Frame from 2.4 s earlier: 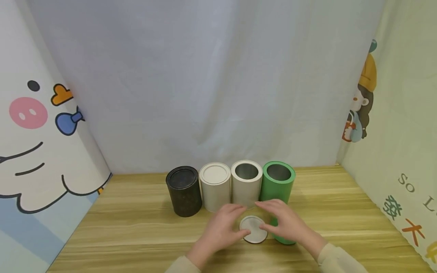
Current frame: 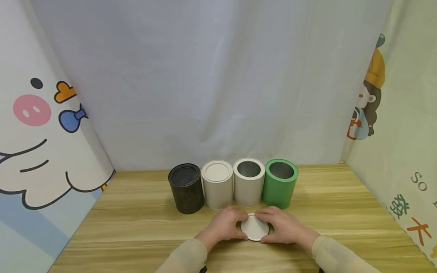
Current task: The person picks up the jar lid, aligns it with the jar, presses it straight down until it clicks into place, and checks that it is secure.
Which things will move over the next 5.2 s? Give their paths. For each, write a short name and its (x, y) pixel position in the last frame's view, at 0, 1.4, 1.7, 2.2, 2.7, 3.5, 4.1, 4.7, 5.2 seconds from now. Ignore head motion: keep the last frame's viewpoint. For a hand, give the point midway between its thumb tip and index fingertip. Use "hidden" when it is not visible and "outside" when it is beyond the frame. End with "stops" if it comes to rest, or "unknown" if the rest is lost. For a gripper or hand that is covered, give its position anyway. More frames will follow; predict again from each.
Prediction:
white round jar lid: (255, 227) (256, 203) (255, 197) (253, 182) (251, 170) stops
left hand: (242, 225) (243, 200) (241, 193) (241, 180) (240, 170) (239, 166) (238, 172) (235, 172) (239, 169)
right hand: (253, 221) (255, 200) (254, 193) (256, 181) (255, 169) stops

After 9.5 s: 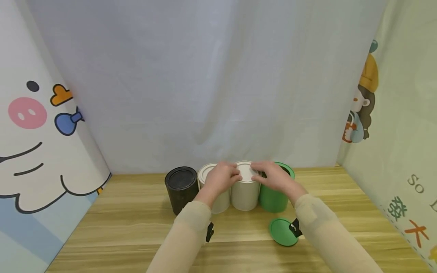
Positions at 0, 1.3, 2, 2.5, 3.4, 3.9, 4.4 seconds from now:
green round jar lid: (283, 232) (283, 232) (283, 232) (283, 232) (283, 232) (284, 233) (285, 221)
left hand: (237, 176) (264, 200) (273, 219) (275, 225) (270, 229) (271, 228) (271, 214)
right hand: (246, 170) (272, 196) (282, 220) (279, 225) (277, 226) (277, 227) (280, 218)

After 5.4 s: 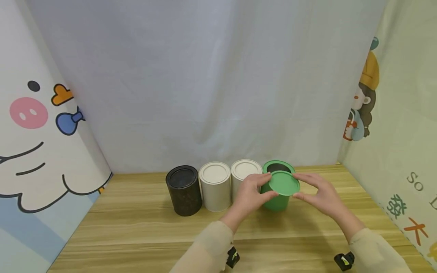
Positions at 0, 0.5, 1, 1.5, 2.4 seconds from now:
green round jar lid: (283, 184) (282, 173) (280, 169) stops
left hand: (269, 181) (268, 172) (267, 174) (267, 175) (271, 177)
right hand: (285, 183) (284, 171) (282, 168) (283, 169) (277, 169)

